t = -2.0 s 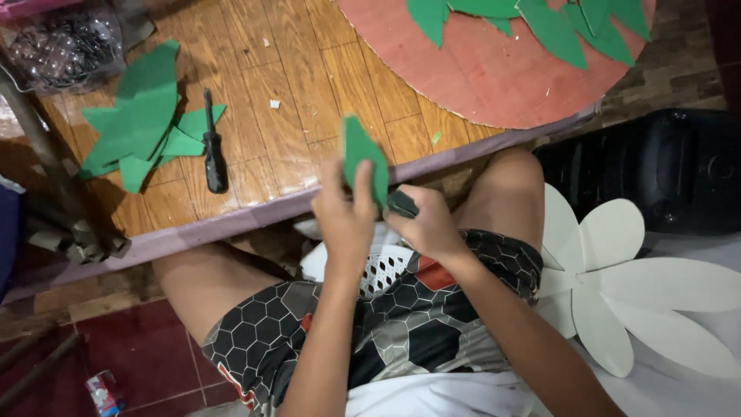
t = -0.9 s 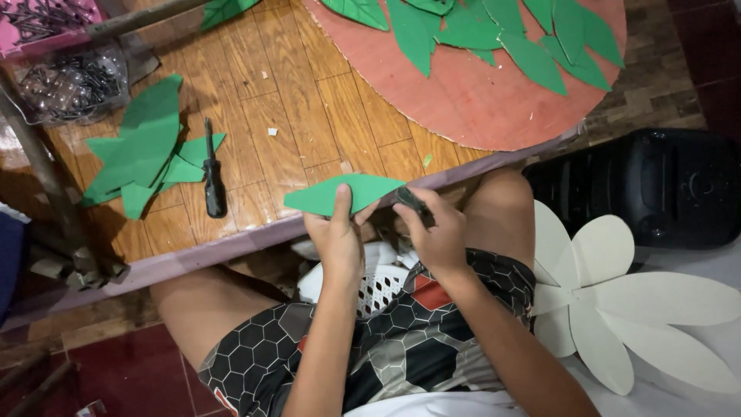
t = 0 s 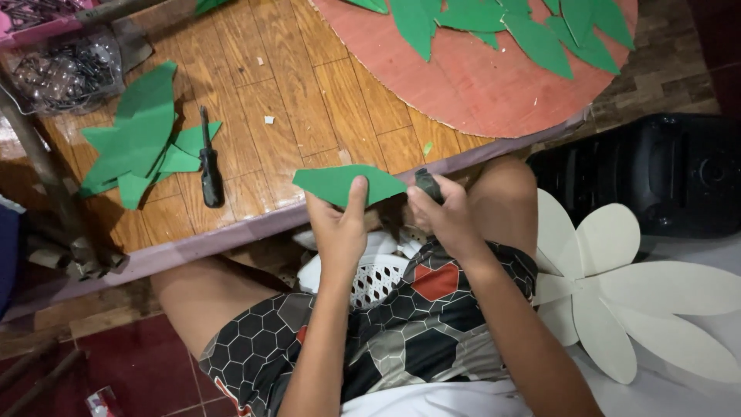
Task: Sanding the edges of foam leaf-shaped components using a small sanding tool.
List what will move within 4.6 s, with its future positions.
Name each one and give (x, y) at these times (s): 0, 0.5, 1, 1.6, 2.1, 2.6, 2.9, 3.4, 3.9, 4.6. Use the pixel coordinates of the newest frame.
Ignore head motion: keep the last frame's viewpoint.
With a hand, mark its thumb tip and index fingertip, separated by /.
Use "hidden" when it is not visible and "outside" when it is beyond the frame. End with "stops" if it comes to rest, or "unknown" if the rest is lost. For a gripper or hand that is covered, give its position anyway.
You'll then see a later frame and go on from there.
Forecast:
green foam leaf: (348, 185) (358, 188) (339, 185) (195, 226) (234, 234) (315, 183) stops
dark sandpaper piece: (427, 185) (425, 190) (428, 196) (387, 128) stops
black-handled screwdriver: (208, 160) (208, 160) (208, 160) (208, 160) (313, 143) (399, 157) (399, 152) stops
left hand: (362, 184)/(342, 173) (374, 187)/(355, 185) (353, 186)/(329, 168) (200, 212)/(169, 211) (238, 217)/(210, 220) (328, 177)/(300, 172) (323, 177)/(291, 170) stops
right hand: (409, 187)/(410, 194) (404, 193)/(402, 195) (406, 203)/(402, 199) (301, 167)/(294, 140) (305, 166)/(314, 129) (413, 163)/(412, 147) (423, 148)/(415, 137) (420, 146)/(414, 137) (418, 150)/(410, 141) (416, 149)/(408, 140)

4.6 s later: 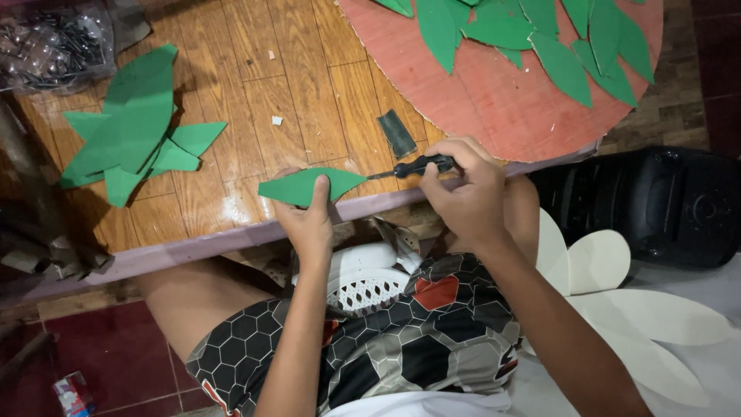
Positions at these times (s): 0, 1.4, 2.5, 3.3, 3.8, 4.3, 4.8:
green foam leaf: (311, 186) (301, 186) (292, 183) (293, 184) (292, 186) (295, 178) (288, 183)
black-handled screwdriver: (411, 168) (372, 174) (384, 167) (380, 180) (380, 178) (369, 174) hidden
left hand: (321, 178)/(292, 170) (315, 179)/(291, 169) (306, 174)/(284, 164) (303, 176)/(280, 165) (303, 176)/(279, 165) (304, 170)/(276, 163) (303, 180)/(281, 167)
right hand: (430, 164)/(424, 155) (394, 171)/(399, 172) (396, 174)/(401, 163) (392, 186)/(395, 176) (390, 181)/(394, 173) (384, 177)/(399, 180) (356, 154)/(359, 153)

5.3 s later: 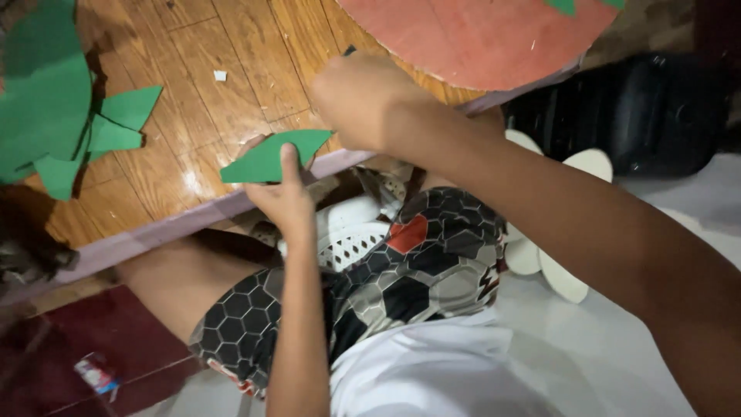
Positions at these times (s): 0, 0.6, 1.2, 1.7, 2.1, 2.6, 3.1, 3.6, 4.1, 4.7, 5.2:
green foam leaf: (276, 156) (275, 149) (275, 164) (286, 162) (296, 160) (276, 175) (264, 174) (275, 170) (281, 172) (278, 179) (284, 192)
dark sandpaper piece: (350, 51) (350, 51) (350, 51) (350, 51) (350, 51) (354, 56) (343, 166) (371, 145) (363, 147) (369, 165) (350, 180)
black-handled screwdriver: hidden (370, 115) (348, 114) (338, 108) stops
left hand: (289, 147)/(266, 137) (287, 141)/(267, 129) (279, 153)/(254, 147) (298, 154)/(273, 148) (302, 154)/(284, 141) (279, 163)/(259, 148) (256, 165)/(246, 158) (271, 164)/(256, 155) (277, 164)/(259, 153) (291, 169)/(249, 155) (284, 183)/(266, 169)
right hand: (360, 121)/(356, 115) (375, 122)/(390, 115) (352, 130)/(352, 107) (362, 147)/(350, 145) (371, 140)/(363, 145) (373, 69)/(367, 49) (327, 176)/(343, 137) (347, 142)/(350, 146) (358, 140)/(358, 150) (359, 158)/(361, 155) (338, 186)/(342, 162)

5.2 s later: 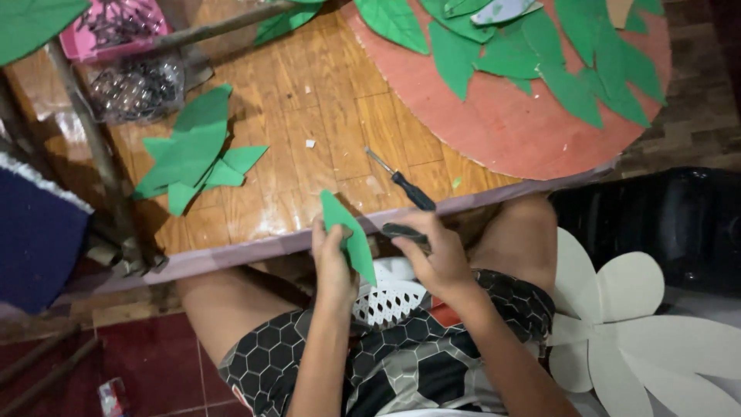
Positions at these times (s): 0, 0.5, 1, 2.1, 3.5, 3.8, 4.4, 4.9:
green foam leaf: (348, 236) (354, 237) (357, 232) (414, 254) (427, 256) (431, 260) (434, 260) (437, 258)
dark sandpaper piece: (404, 234) (399, 273) (407, 262) (439, 231) (438, 255) (456, 253) (534, 162) (489, 199)
left hand: (350, 229)/(338, 216) (352, 227)/(349, 217) (354, 224)/(351, 212) (416, 220)/(427, 218) (434, 220)/(436, 229) (435, 222)/(437, 235) (437, 225)/(444, 237) (436, 231)/(448, 239)
right hand: (394, 237)/(401, 218) (388, 267)/(384, 257) (391, 258)/(389, 248) (434, 239)/(442, 218) (483, 237)/(480, 216) (455, 231)/(452, 216) (515, 159)/(515, 151) (473, 218)/(499, 175)

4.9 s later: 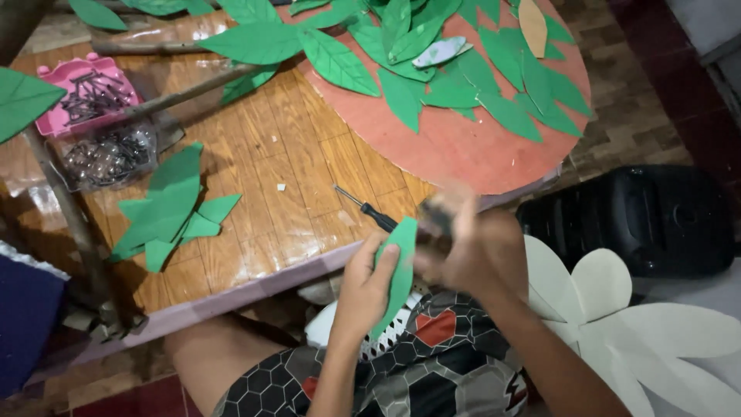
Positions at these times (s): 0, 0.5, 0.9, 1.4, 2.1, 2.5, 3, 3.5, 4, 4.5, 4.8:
green foam leaf: (397, 276) (396, 282) (379, 264) (379, 267) (383, 259) (382, 251) (377, 248) (381, 254) (376, 255) (383, 286) (390, 260)
dark sandpaper piece: (435, 217) (417, 245) (425, 226) (391, 232) (393, 234) (403, 237) (392, 244) (397, 242) (399, 222) (394, 251) (408, 227)
left hand: (392, 251)/(405, 257) (380, 259)/(397, 260) (362, 246)/(404, 240) (374, 247)/(391, 267) (371, 249)/(389, 270) (370, 251)/(382, 270) (366, 251)/(384, 261) (371, 249)/(390, 266) (368, 251)/(383, 273) (377, 254)/(395, 257) (377, 251)/(398, 268)
right hand: (427, 236)/(443, 196) (398, 252)/(401, 242) (417, 237)/(426, 201) (391, 240)/(387, 217) (402, 236)/(395, 224) (413, 238)/(407, 214) (396, 248)/(394, 244) (402, 251)/(393, 251) (410, 250)/(396, 236) (401, 284)/(394, 279) (423, 247)/(409, 241)

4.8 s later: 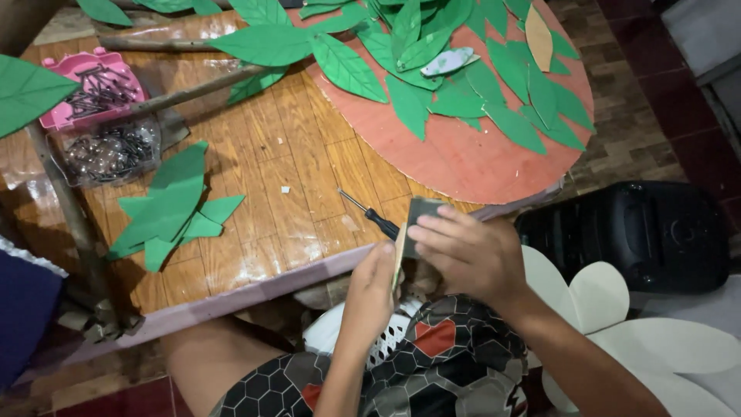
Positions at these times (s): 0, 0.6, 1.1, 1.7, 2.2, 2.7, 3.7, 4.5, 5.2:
green foam leaf: (398, 257) (408, 252) (404, 298) (388, 259) (382, 226) (379, 282) (392, 258) (395, 275) (394, 248)
dark sandpaper piece: (420, 225) (398, 287) (406, 255) (405, 215) (391, 258) (391, 247) (410, 214) (403, 212) (381, 289)
left hand: (386, 248)/(405, 266) (401, 260)/(413, 268) (404, 262)/(419, 272) (378, 229)/(394, 256) (369, 232)/(390, 250) (365, 235)/(386, 258) (381, 234)/(396, 265) (387, 242)/(408, 261) (389, 242)/(395, 268)
right hand: (435, 246)/(420, 238) (405, 297)/(401, 299) (414, 285)/(405, 280) (424, 233)/(417, 224) (393, 277)/(387, 281) (390, 271)/(382, 268) (412, 253)/(393, 247) (421, 271)/(405, 241) (439, 282)/(435, 275)

